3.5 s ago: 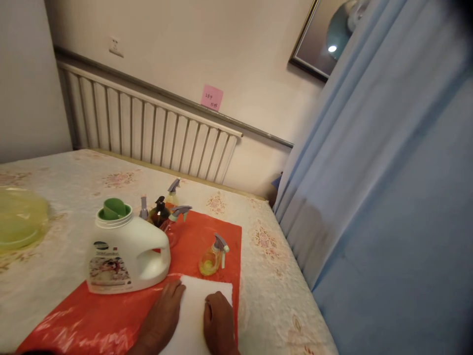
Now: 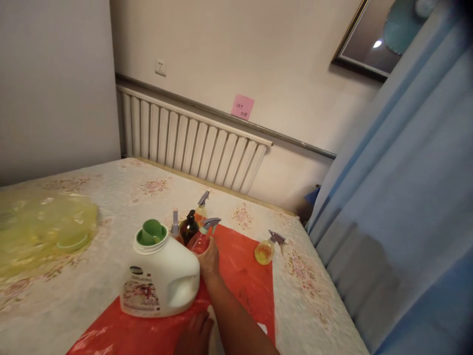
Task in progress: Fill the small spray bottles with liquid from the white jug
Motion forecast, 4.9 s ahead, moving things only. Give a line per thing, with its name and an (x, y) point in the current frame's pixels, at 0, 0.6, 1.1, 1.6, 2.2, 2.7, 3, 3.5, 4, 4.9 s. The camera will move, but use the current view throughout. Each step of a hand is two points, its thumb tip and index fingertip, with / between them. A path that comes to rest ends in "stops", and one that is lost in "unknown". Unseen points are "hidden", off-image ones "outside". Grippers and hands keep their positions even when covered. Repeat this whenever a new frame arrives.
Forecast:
clear pink bottle: (198, 244) (229, 302) outside outside outside outside outside outside outside outside
grey trigger spray head with tube: (210, 225) (253, 268) (261, 321) (266, 341) outside outside outside outside outside outside
left hand: (200, 338)/(214, 321) (203, 327)/(214, 315) (206, 336)/(210, 333) outside outside outside outside outside outside outside
right hand: (195, 251)/(206, 234) (225, 306)/(241, 278) outside/(239, 328) outside/(238, 346) outside outside outside outside outside outside

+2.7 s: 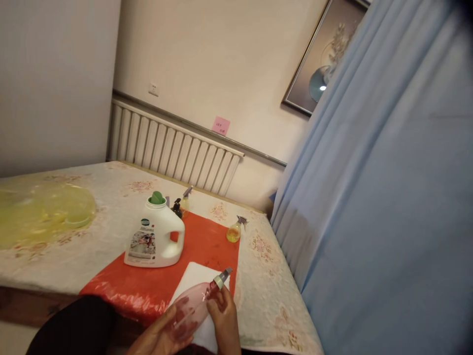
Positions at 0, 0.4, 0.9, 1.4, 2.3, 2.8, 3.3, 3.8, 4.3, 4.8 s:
clear pink bottle: (190, 310) (190, 313) (186, 316) (184, 322) (183, 323) (184, 320) (185, 318) stops
grey trigger spray head with tube: (223, 277) (225, 282) (222, 282) (220, 283) (220, 286) stops
left hand: (181, 308)/(186, 296) (172, 312)/(183, 291) (169, 308)/(180, 295) (172, 308)/(183, 302) (172, 308)/(183, 316) (168, 312)/(184, 304) (165, 312)/(180, 301) (167, 304)/(178, 309) (167, 305)/(179, 302) (163, 312)/(175, 300)
right hand: (207, 299)/(212, 282) (225, 285)/(217, 288) (219, 288)/(215, 283) (216, 291)/(214, 283) (216, 293)/(214, 284) (215, 293)/(213, 286) (215, 294)/(214, 287) (212, 297)/(211, 289) stops

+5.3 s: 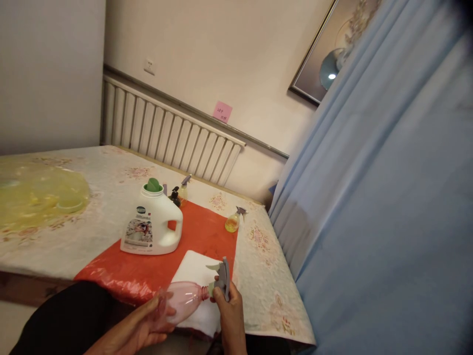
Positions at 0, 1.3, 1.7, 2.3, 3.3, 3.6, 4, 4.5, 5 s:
clear pink bottle: (177, 303) (159, 287) (159, 285) (164, 281) (188, 288) (188, 291) (185, 296) stops
grey trigger spray head with tube: (222, 277) (222, 252) (221, 245) hidden (215, 246) stops
left hand: (156, 296)/(172, 289) (146, 288)/(157, 284) (142, 283)/(159, 280) (149, 283)/(163, 282) (175, 297)/(178, 276) (178, 293)/(183, 273) (181, 297)/(185, 279) (182, 295)/(183, 277) (183, 289)/(185, 276)
right hand: (215, 287)/(215, 276) (224, 245)/(219, 252) (220, 242)/(220, 244) unknown

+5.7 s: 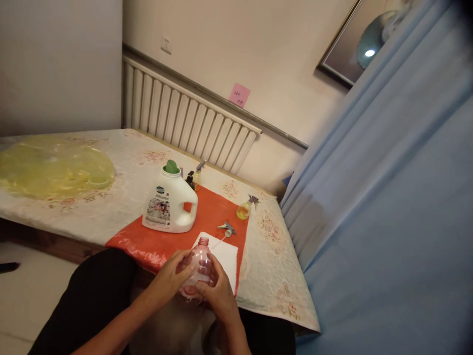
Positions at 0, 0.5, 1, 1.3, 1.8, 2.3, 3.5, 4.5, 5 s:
clear pink bottle: (197, 270) (198, 272) (198, 273) (197, 274) (197, 276) (193, 277) (201, 272) (205, 261) (206, 260)
left hand: (194, 263)/(195, 255) (195, 267)/(196, 256) (196, 280)/(201, 251) (197, 280)/(203, 254) (195, 284)/(203, 255) (191, 293)/(196, 257) (202, 286)/(206, 257) (208, 268)/(203, 251) (206, 269)/(203, 251)
right hand: (193, 287)/(207, 253) (191, 289)/(206, 254) (193, 291)/(207, 253) (190, 296)/(205, 254) (191, 296)/(205, 255) (188, 297)/(203, 255) (197, 292)/(207, 255) (225, 256)/(221, 258) (226, 257)/(222, 259)

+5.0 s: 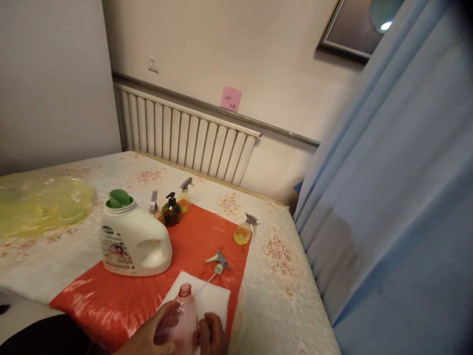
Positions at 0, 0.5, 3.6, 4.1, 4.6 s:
clear pink bottle: (179, 322) (180, 325) (161, 291) stops
left hand: (173, 343)/(178, 304) (177, 344)/(179, 305) (149, 304)/(169, 268) (153, 303)/(169, 267) (152, 301)/(166, 267)

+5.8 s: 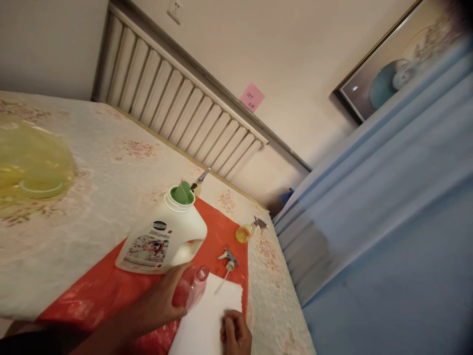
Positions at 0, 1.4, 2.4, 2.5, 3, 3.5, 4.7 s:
clear pink bottle: (191, 288) (189, 287) (188, 283) (190, 279) (188, 267) stops
white jug with green spout: (163, 237) (160, 236) (239, 211) (248, 228) (259, 297) (257, 312) (262, 312)
left hand: (184, 304)/(194, 264) (181, 308)/(193, 265) (179, 303)/(192, 263) (178, 300)/(191, 259) (187, 281)/(189, 250) (186, 282)/(190, 250) (191, 279)/(191, 250)
right hand: (229, 315)/(225, 317) (182, 242)/(183, 232) (258, 212)/(265, 214) (265, 227)/(273, 228) (275, 272)/(279, 283) (270, 290)/(259, 282) (265, 285)/(254, 277)

